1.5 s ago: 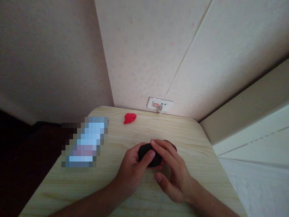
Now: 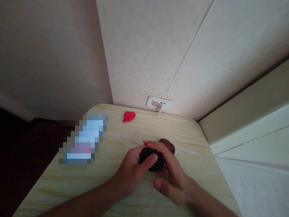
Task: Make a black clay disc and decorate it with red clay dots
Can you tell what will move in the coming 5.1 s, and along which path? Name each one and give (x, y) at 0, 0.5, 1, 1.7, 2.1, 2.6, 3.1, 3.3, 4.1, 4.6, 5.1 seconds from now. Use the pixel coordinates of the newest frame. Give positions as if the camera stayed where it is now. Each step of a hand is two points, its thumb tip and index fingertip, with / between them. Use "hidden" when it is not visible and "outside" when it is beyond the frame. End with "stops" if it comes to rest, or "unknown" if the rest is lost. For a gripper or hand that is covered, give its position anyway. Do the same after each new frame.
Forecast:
left hand: (159, 154)/(163, 153) (160, 157)/(164, 152) (160, 158)/(162, 154) (162, 158)/(164, 152) (156, 151)/(158, 156) (158, 153)/(159, 158) (160, 155)/(159, 159) (159, 155)/(161, 158) (157, 156)/(161, 163) stops
right hand: (156, 184)/(151, 146) (154, 183)/(151, 146) (154, 180)/(147, 151) (159, 162)/(151, 146) (156, 162)/(149, 143) (155, 165)/(152, 141) (158, 161)/(152, 144) (159, 161)/(152, 144) (161, 162)/(151, 145) (161, 161)/(151, 150) (161, 161)/(153, 145)

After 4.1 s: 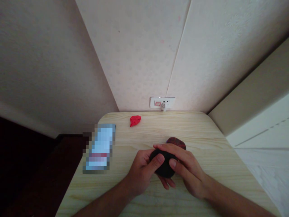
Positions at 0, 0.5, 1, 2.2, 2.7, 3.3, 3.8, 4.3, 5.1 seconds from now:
black clay disc: (163, 163) (164, 161) (163, 161) (167, 166) (169, 165) (165, 163) (162, 156) (161, 158) (164, 161)
left hand: (165, 155)/(172, 162) (168, 156)/(172, 161) (168, 157)/(173, 161) (166, 156)/(163, 173) (174, 167)/(172, 167) (169, 156)/(173, 161) (167, 153)/(169, 147) (168, 155)/(172, 148) (170, 158)/(174, 152)
right hand: (171, 161)/(158, 146) (171, 160)/(159, 150) (171, 160)/(160, 145) (158, 187)/(158, 149) (160, 179)/(158, 153) (158, 180)/(158, 143) (159, 175)/(161, 139) (165, 171)/(157, 146) (160, 175)/(156, 144)

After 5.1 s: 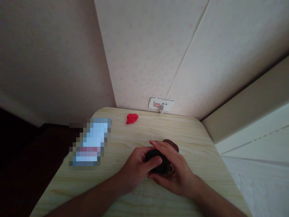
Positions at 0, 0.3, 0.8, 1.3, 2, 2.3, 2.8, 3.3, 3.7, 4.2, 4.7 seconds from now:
black clay disc: (158, 162) (159, 168) (160, 166) (160, 166) (160, 165) (160, 165) (161, 166) (162, 164) (163, 164) stops
left hand: (165, 160)/(168, 154) (167, 163)/(165, 169) (159, 152)/(163, 161) (162, 154)/(166, 154) (162, 153)/(168, 151) (162, 153)/(168, 152) (165, 159)/(168, 158) (166, 161)/(162, 167) (167, 161)/(164, 166) (171, 168)/(168, 166) (168, 164)/(167, 163)
right hand: (152, 176)/(153, 144) (148, 190)/(150, 149) (149, 180)/(151, 148) (150, 179)/(151, 152) (150, 174)/(151, 149) (150, 172)/(152, 148) (152, 172)/(152, 151) (153, 173)/(153, 146) (154, 173)/(156, 147) (153, 175)/(155, 148) (153, 174)/(158, 144)

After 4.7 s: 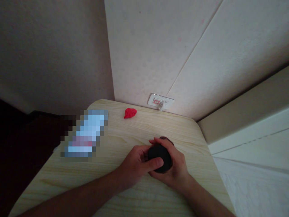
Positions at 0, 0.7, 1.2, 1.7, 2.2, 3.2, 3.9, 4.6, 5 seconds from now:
black clay disc: (160, 159) (157, 161) (156, 160) (156, 158) (157, 159) (158, 162) (158, 164) (155, 165) (158, 157)
left hand: (165, 160)/(163, 160) (165, 167)/(163, 160) (164, 159)/(165, 152) (161, 153)/(163, 154) (161, 151)/(164, 154) (158, 148)/(160, 161) (157, 148)/(158, 160) (171, 179)/(167, 157) (166, 165)/(162, 153)
right hand: (148, 169)/(156, 141) (149, 175)/(149, 145) (146, 173)/(151, 142) (145, 175)/(150, 144) (146, 170)/(151, 145) (143, 186)/(150, 141) (143, 184)/(148, 149) (144, 182)/(145, 155) (148, 172)/(152, 143)

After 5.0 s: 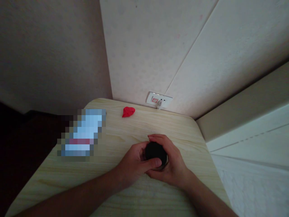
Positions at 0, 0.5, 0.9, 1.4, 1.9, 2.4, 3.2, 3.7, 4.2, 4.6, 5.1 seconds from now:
black clay disc: (156, 156) (156, 158) (158, 155) (159, 158) (159, 159) (160, 159) (157, 158) (158, 159) (155, 155) (155, 159) (185, 139)
left hand: (164, 163)/(160, 152) (165, 173)/(161, 152) (163, 161)/(162, 153) (164, 164)/(160, 163) (165, 163)/(162, 159) (163, 163)/(161, 161) (164, 162)/(158, 162) (161, 157)/(156, 165) (160, 153)/(160, 157) (163, 158)/(161, 162) (147, 144)/(155, 146)
right hand: (147, 170)/(150, 141) (149, 175)/(147, 145) (148, 168)/(152, 142) (147, 170)/(150, 147) (148, 170)/(149, 148) (147, 173)/(149, 148) (149, 169)/(148, 144) (149, 167)/(150, 147) (148, 164)/(150, 141) (145, 167)/(146, 145) (190, 141)/(180, 128)

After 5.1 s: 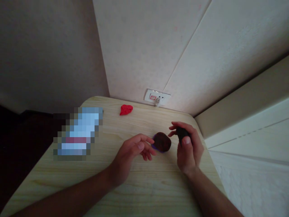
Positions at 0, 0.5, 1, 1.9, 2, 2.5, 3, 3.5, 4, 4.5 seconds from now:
black clay disc: (183, 136) (171, 152) (162, 159) (160, 157) (163, 160) (166, 164) (152, 147) (151, 146) (159, 145) (167, 135)
left hand: (145, 142)/(153, 144) (155, 148)/(160, 153) (153, 148)/(155, 163) (154, 149)/(160, 160) (154, 151)/(160, 161) (152, 148)/(157, 155) (157, 148)/(154, 140) (155, 145)/(152, 138) (156, 146)/(157, 139) (151, 139)/(153, 137)
right hand: (188, 138)/(178, 125) (162, 153)/(157, 141) (154, 155)/(148, 149) (157, 155)/(149, 142) (159, 157)/(151, 150) (158, 157)/(150, 149) (172, 150)/(167, 137) (158, 150)/(156, 133) (166, 139)/(162, 135) (161, 143)/(167, 121)

